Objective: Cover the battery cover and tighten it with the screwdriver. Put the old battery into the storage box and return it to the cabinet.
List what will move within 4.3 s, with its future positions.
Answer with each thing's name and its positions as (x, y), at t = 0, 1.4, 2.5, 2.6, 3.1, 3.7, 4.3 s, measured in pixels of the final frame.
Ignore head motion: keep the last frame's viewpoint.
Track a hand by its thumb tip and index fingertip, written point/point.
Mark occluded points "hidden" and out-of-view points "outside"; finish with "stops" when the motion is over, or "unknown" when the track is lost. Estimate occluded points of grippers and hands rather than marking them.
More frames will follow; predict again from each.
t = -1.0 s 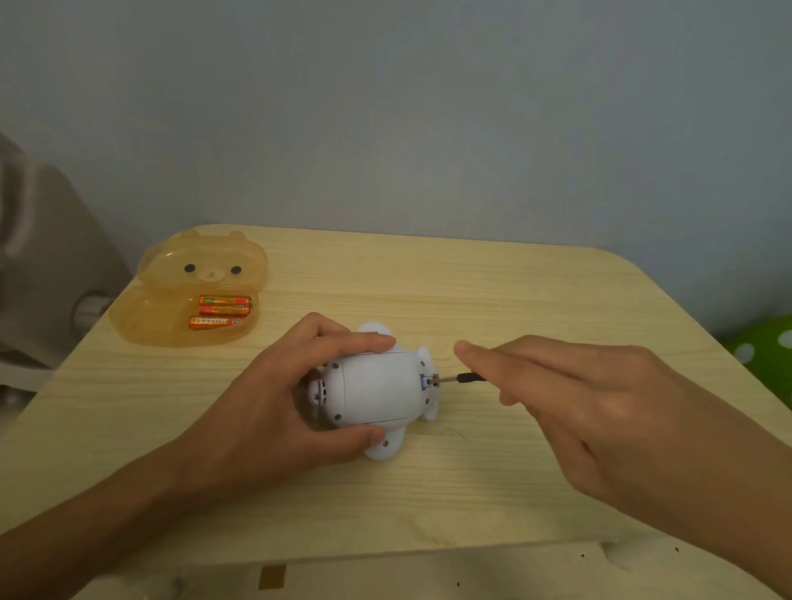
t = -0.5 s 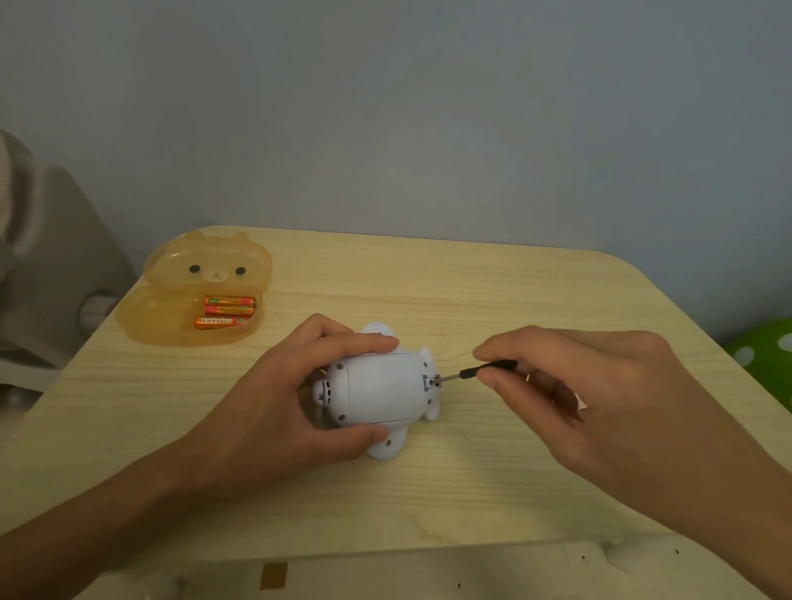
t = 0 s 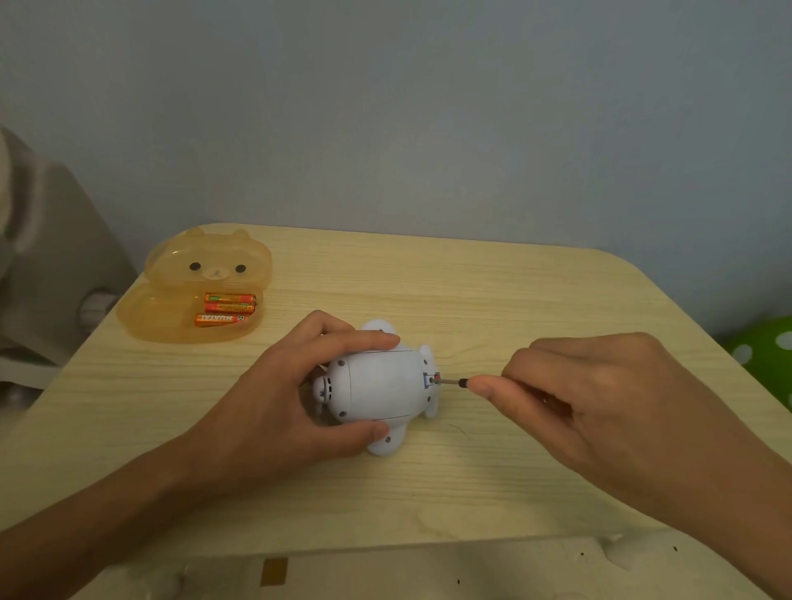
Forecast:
small black-handled screwdriver: (465, 382) (508, 338) (495, 370) stops
orange bear storage box with batteries: (198, 292) (198, 292) (208, 292) (226, 295) (363, 287) (359, 287) (370, 301)
white toy airplane: (377, 386) (383, 385) (393, 384) stops
left hand: (383, 436)/(394, 340) (382, 430)/(394, 335) (204, 343)/(215, 284) (229, 346)/(236, 288) (379, 340)/(371, 284) (309, 220)/(327, 230) (341, 318)/(352, 271)
right hand: (485, 382)/(537, 412) (521, 330)/(525, 356) (401, 311)/(402, 294) (403, 312)/(404, 296) (395, 328)/(418, 264) (394, 324)/(414, 256) (394, 321)/(400, 269)

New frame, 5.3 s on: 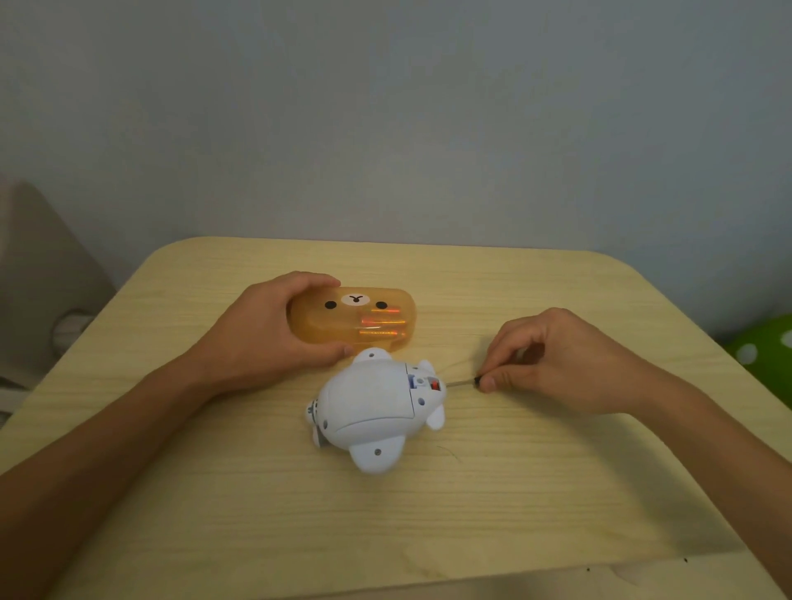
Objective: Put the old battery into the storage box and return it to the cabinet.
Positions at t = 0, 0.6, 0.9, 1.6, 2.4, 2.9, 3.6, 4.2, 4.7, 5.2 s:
small black-handled screwdriver: (480, 380) outside hidden hidden hidden hidden hidden hidden hidden hidden
orange bear storage box with batteries: (353, 318) outside hidden hidden hidden hidden hidden hidden hidden hidden
left hand: (350, 350)/(342, 277) outside unknown
right hand: (480, 384)/(483, 380) outside unknown

